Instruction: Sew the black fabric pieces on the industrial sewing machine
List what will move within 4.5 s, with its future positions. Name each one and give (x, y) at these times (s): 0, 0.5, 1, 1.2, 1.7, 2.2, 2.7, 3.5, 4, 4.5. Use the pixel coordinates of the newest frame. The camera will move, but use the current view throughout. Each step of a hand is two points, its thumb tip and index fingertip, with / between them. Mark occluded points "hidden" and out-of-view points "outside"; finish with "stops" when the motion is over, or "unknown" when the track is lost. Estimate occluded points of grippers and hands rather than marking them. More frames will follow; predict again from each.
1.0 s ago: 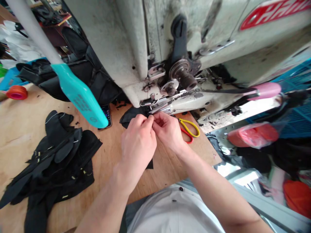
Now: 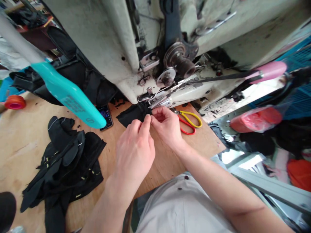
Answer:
black fabric piece: (137, 116) (134, 116) (141, 110) (139, 111) (146, 116) (148, 126) (144, 111) (148, 121) (148, 124) (149, 124)
left hand: (145, 133)/(149, 116) (150, 129)/(152, 114) (147, 123)/(148, 116) (149, 125)/(152, 117) (146, 118)/(147, 112) (148, 116)/(150, 110) (148, 126)/(152, 120) (144, 115)/(147, 113) (145, 118)/(150, 112) (145, 120)/(150, 114)
right hand: (149, 117)/(152, 117) (152, 117)/(152, 117) (147, 120)/(150, 121) (154, 119)/(152, 120) (149, 124)/(151, 120) (149, 122)/(152, 123) (156, 124)/(151, 123) (146, 122)/(151, 115) (152, 122)/(153, 122) (151, 123)/(157, 124)

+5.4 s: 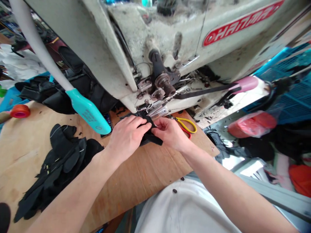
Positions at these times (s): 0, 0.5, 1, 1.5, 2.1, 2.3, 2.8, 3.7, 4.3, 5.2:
black fabric piece: (147, 129) (145, 128) (143, 124) (144, 124) (131, 112) (130, 116) (134, 121) (134, 121) (138, 122) (139, 128)
left hand: (145, 128)/(150, 125) (140, 121)/(144, 119) (136, 119)/(141, 116) (135, 119)/(141, 115) (134, 123)/(141, 117) (138, 129)/(144, 121) (143, 132)/(147, 118) (141, 133)/(142, 124) (151, 139)/(155, 131) (134, 124)/(139, 118)
right hand: (153, 132)/(153, 131) (147, 124)/(150, 124) (146, 120)/(150, 124) (145, 119)/(150, 124) (147, 122)/(150, 124) (148, 126)/(149, 124) (148, 127)/(149, 128) (148, 129)/(152, 129) (154, 132)/(152, 130) (159, 134)/(145, 133)

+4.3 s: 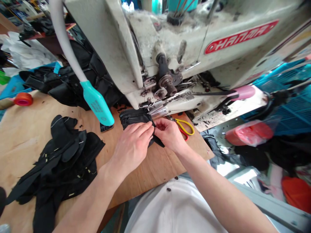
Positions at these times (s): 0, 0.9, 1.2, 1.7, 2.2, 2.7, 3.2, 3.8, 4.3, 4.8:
black fabric piece: (139, 118) (139, 124) (139, 125) (139, 122) (142, 115) (138, 116) (135, 112) (146, 124) (145, 128) (145, 124)
left hand: (150, 136)/(154, 129) (135, 120)/(141, 115) (135, 115)/(140, 113) (136, 114)/(142, 112) (144, 130)/(153, 126) (147, 132)/(154, 127) (145, 123)/(151, 119) (146, 119)/(152, 115) (144, 123)/(151, 118) (144, 126)/(151, 121)
right hand: (153, 130)/(151, 128) (158, 132)/(145, 130) (150, 130)/(148, 132) (145, 127)/(148, 131) (151, 129)/(154, 124) (152, 133)/(152, 129) (147, 122)/(150, 122) (149, 126)/(152, 123) (153, 128)/(153, 127) (153, 128)/(151, 126)

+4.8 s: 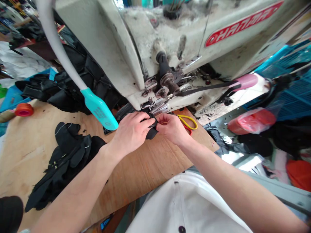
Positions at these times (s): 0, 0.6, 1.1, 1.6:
left hand: (147, 125)/(154, 120) (147, 118)/(151, 117) (141, 117)/(144, 114) (144, 122)/(145, 114)
right hand: (156, 126)/(154, 124) (153, 121)/(154, 121) (151, 118)/(153, 119) (150, 125)/(153, 120)

